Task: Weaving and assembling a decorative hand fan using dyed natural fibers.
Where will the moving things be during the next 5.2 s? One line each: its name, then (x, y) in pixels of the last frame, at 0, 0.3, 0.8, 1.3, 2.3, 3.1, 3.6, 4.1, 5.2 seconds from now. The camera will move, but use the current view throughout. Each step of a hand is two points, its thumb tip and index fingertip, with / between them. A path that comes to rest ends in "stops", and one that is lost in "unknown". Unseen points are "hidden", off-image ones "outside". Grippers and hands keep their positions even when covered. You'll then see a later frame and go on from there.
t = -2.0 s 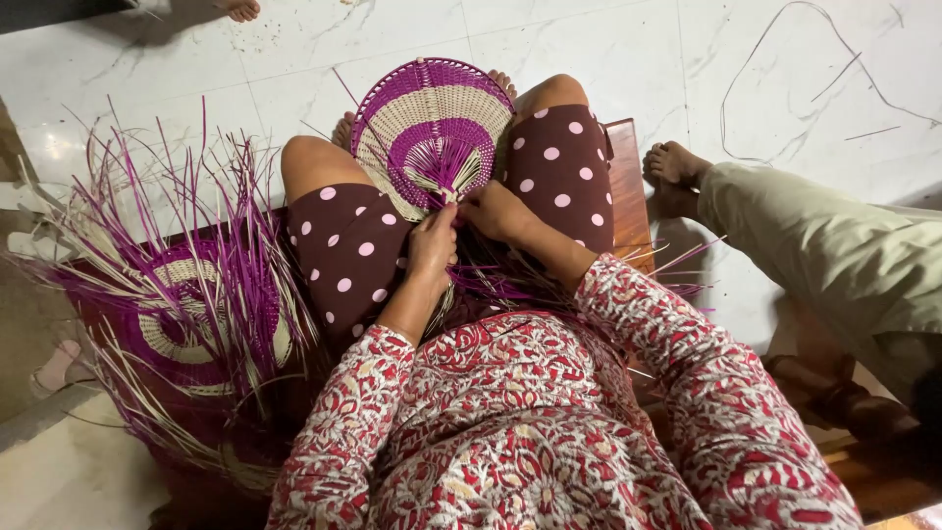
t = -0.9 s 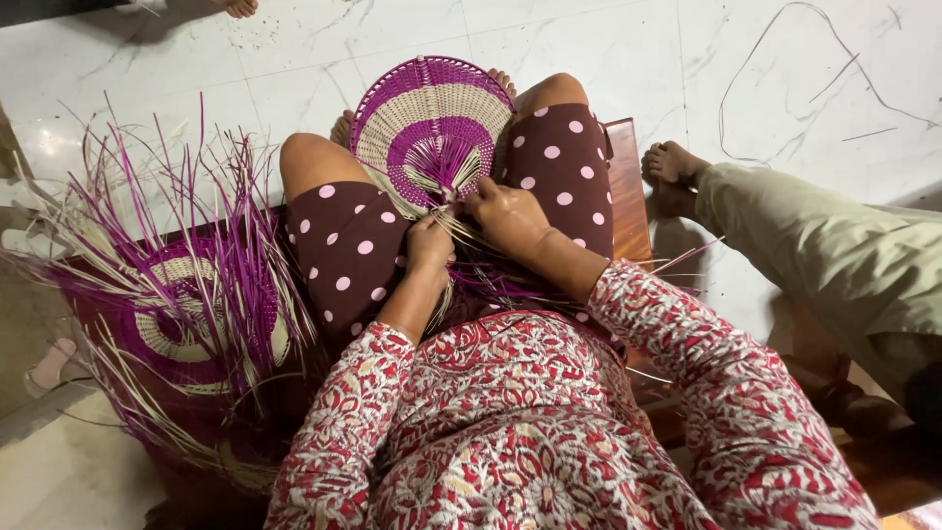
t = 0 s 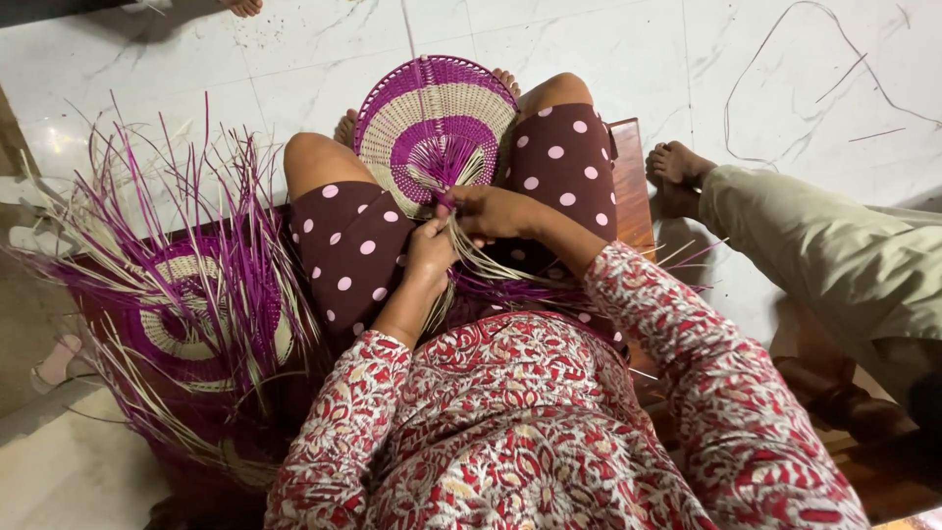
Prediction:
purple and cream woven hand fan with braided stem: (436, 137) (437, 137) (437, 137) (438, 140) (441, 139) (436, 134) (437, 122) (423, 52) (461, 33)
left hand: (461, 217)/(465, 217) (459, 223)/(457, 219) (453, 229)/(461, 227) (455, 215)/(456, 223) (455, 212)/(460, 222) (450, 206)/(449, 214) (448, 200)/(448, 210) (442, 157)/(438, 168) (424, 226)/(437, 206)
right hand: (457, 227)/(439, 217) (487, 258)/(481, 256) (456, 217)/(474, 224) (473, 213)/(477, 217) (459, 214)/(462, 227) (454, 207)/(452, 214) (453, 197)/(456, 203) (446, 160)/(451, 161) (455, 197)/(453, 197)

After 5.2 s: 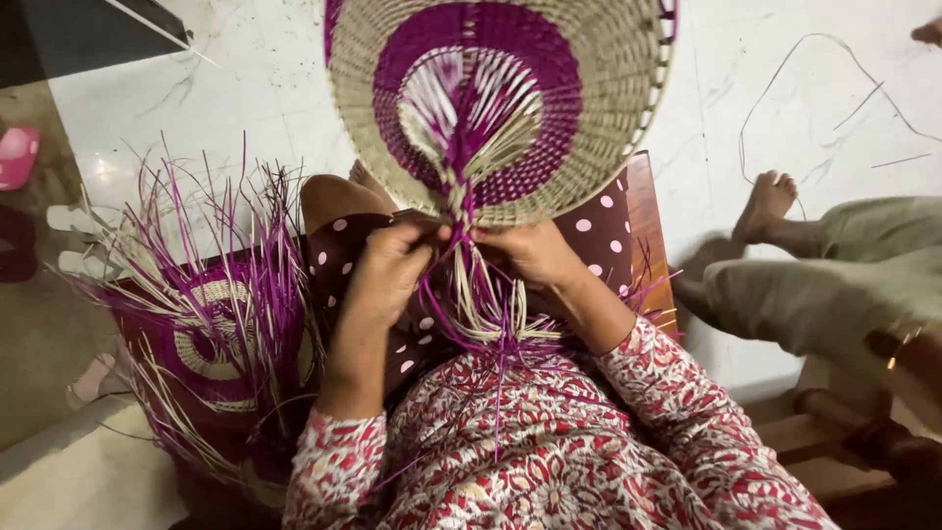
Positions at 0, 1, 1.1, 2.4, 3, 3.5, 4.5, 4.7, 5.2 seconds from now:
purple and cream woven hand fan with braided stem: (478, 81) (326, 110) (335, 103) (170, 97) (110, 125) (142, 119) (141, 133) stops
left hand: (443, 255)/(455, 236) (457, 235)/(470, 209) (446, 235)/(468, 213) (283, 140)/(305, 139) (217, 151)/(236, 154) (253, 139)/(270, 138) (247, 145)/(264, 142) stops
right hand: (472, 228)/(470, 228) (456, 219)/(451, 226) (458, 241)/(444, 249) (547, 187)/(548, 159) (618, 280)/(623, 213) (551, 323)/(541, 320) (577, 262)/(588, 258) (584, 282)/(589, 267) (586, 270)/(591, 272)

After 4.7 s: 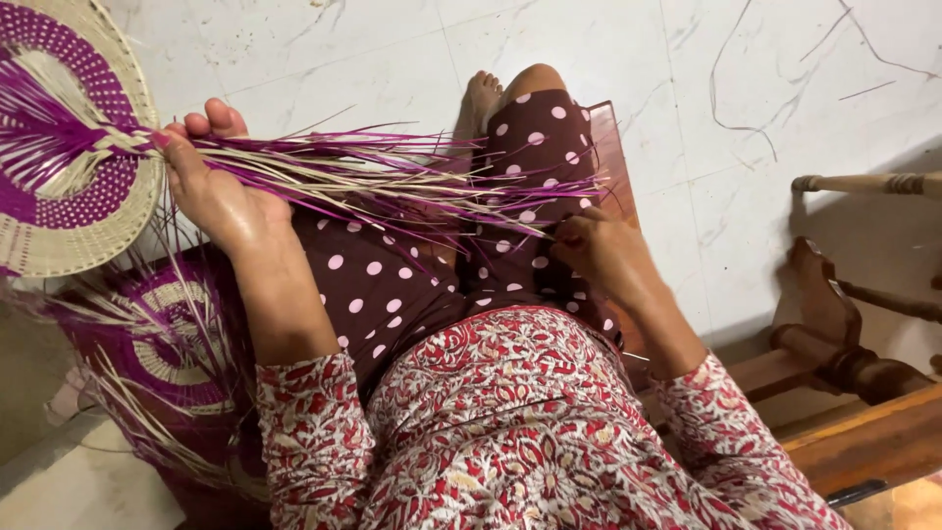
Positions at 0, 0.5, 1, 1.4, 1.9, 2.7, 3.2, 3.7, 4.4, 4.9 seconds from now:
purple and cream woven hand fan with braided stem: (32, 130) (32, 132) (28, 134) (16, 135) (184, 22) (125, 31) (84, 54) (62, 51) (98, 26) (122, 28)
single thin cream fiber strand: (527, 230) (534, 222) (518, 235) (510, 227) (487, 209) (442, 172) (521, 127) (558, 285) (452, 222) (454, 217)
left hand: (162, 135)/(182, 132) (159, 141)/(184, 136) (162, 142)/(183, 140) (157, 145)/(180, 143) (330, 140)/(362, 146) (269, 123)/(291, 120) (235, 124)/(256, 105) (221, 116)/(238, 99) (266, 121)/(289, 117) (278, 126)/(301, 128)
right hand: (553, 250)/(557, 234) (553, 238)/(559, 240) (543, 240)/(553, 245) (527, 249)/(532, 245) (465, 160)/(462, 154) (468, 190)/(458, 192) (522, 145)/(511, 155) (485, 256)/(480, 241) (462, 229)/(453, 229) (459, 219)/(447, 219)

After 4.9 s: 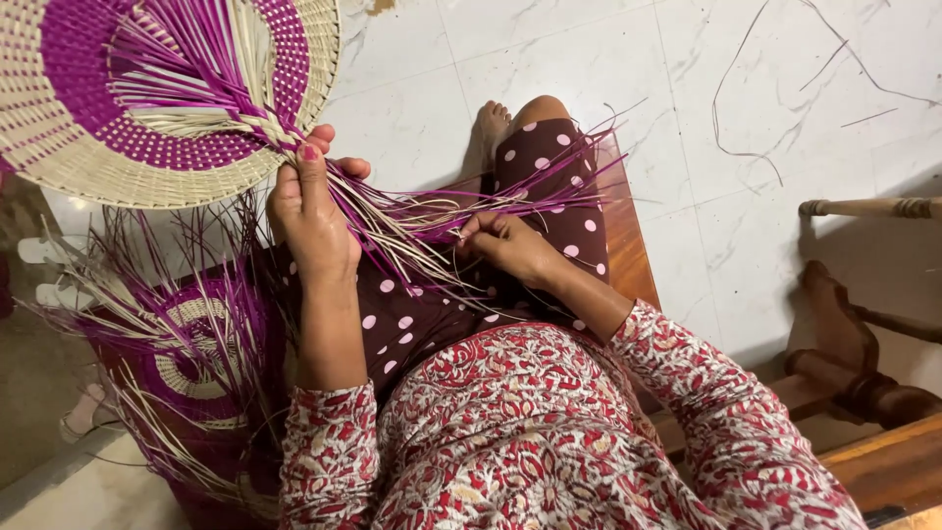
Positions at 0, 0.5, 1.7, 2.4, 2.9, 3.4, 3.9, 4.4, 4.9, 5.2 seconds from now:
purple and cream woven hand fan with braided stem: (169, 66) (218, 65) (290, 71) (257, 62) (282, 39) (485, 62) (490, 96) (484, 103) (493, 102) (484, 90)
left hand: (301, 151)/(322, 152) (332, 156)/(351, 160) (377, 175)/(393, 179) (358, 159)/(374, 168) (339, 155)/(357, 183) (434, 196)/(448, 229) (445, 208)/(438, 252) (441, 225)/(432, 254) (448, 235)/(432, 228) (442, 227)/(434, 204)
right hand: (467, 237)/(456, 237) (462, 236)/(457, 239) (453, 256)/(461, 249) (438, 250)/(431, 235) (621, 124)/(597, 117) (462, 205)/(460, 200) (460, 213)/(455, 205) (493, 246)/(488, 236) (463, 215)/(457, 200) (462, 213)/(458, 196)

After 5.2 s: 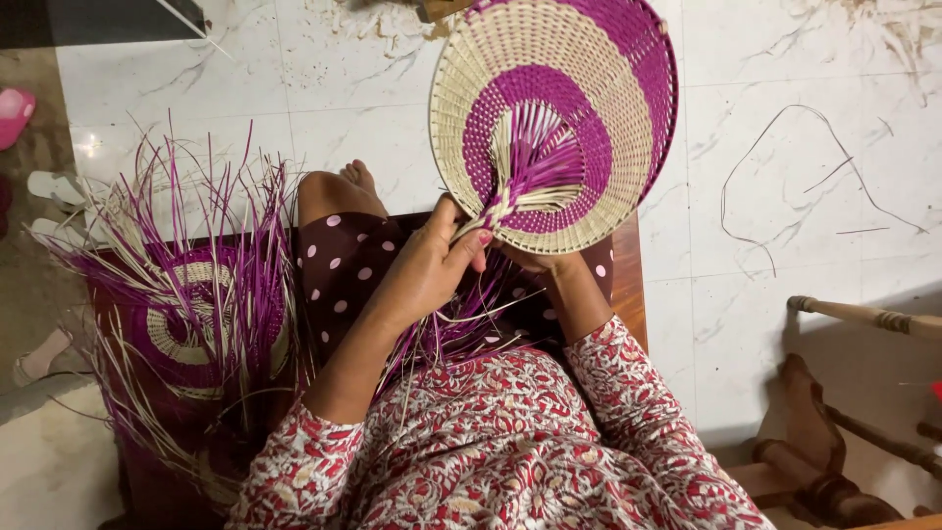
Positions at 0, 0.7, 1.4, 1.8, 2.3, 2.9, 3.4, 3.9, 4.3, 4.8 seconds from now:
purple and cream woven hand fan with braided stem: (548, 125) (530, 110) (544, 125) (545, 126) (536, 127) (538, 121) (507, 102) (550, 134) (580, 172) (568, 166)
single thin cream fiber strand: hidden hidden hidden hidden hidden hidden (502, 217) (469, 214) (436, 191) (439, 193)
left hand: (481, 239)/(476, 217) (479, 229)/(471, 217) (487, 241)/(445, 174) (487, 238)/(455, 178) (494, 239)/(487, 214) (489, 233)/(488, 249) (457, 207)/(457, 222) (460, 246)/(460, 243) (468, 272)/(463, 264) (460, 279)/(464, 267)
right hand: (490, 234)/(491, 217) (479, 238)/(486, 246) (466, 216)/(492, 219) (461, 221)/(481, 221) (471, 219)/(486, 220) (462, 217)/(470, 218) (513, 225)/(504, 229) (464, 184)/(484, 195) (462, 193)/(474, 202) (441, 193)/(446, 195)

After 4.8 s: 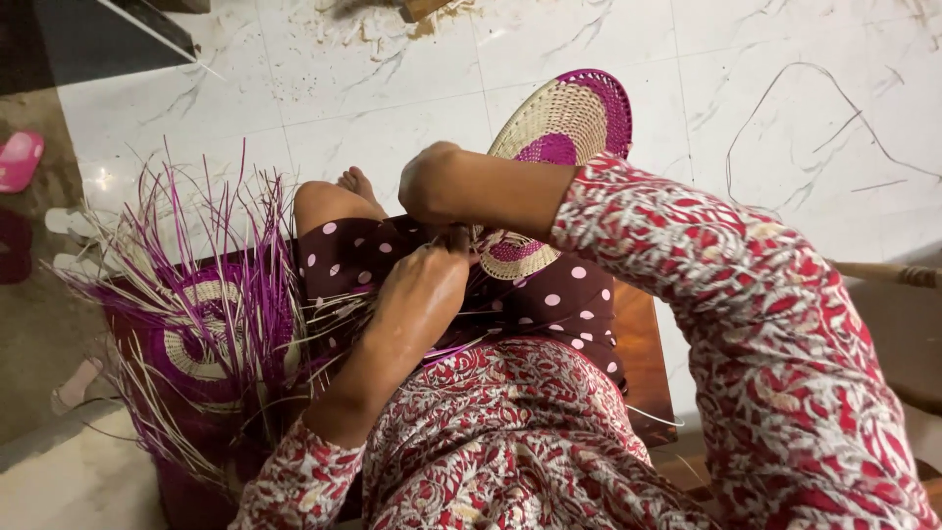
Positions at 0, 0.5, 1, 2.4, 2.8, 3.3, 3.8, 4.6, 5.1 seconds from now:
purple and cream woven hand fan with braided stem: (552, 147) (546, 148) (504, 148) (514, 152) (497, 102) (484, 104) (474, 97) (505, 127) (551, 160)
single thin cream fiber strand: (422, 187) (425, 188) (429, 190) hidden hidden (472, 215) (499, 202) (483, 222) hidden
left hand: (455, 270)/(458, 259) (473, 263)/(451, 268) (455, 242)/(444, 248) (447, 237)/(449, 247) (435, 199)/(447, 233) (425, 198)/(437, 223) (425, 192)/(436, 215) (460, 203)/(470, 227) (505, 221)/(509, 228)
right hand: (427, 187)/(432, 189) (407, 192)/(406, 180) (443, 222)/(443, 218) (450, 235)/(461, 240) (494, 244)/(502, 247) (476, 211)/(469, 219) (477, 200)/(470, 213) (494, 232)/(490, 246) (520, 241)/(512, 237)

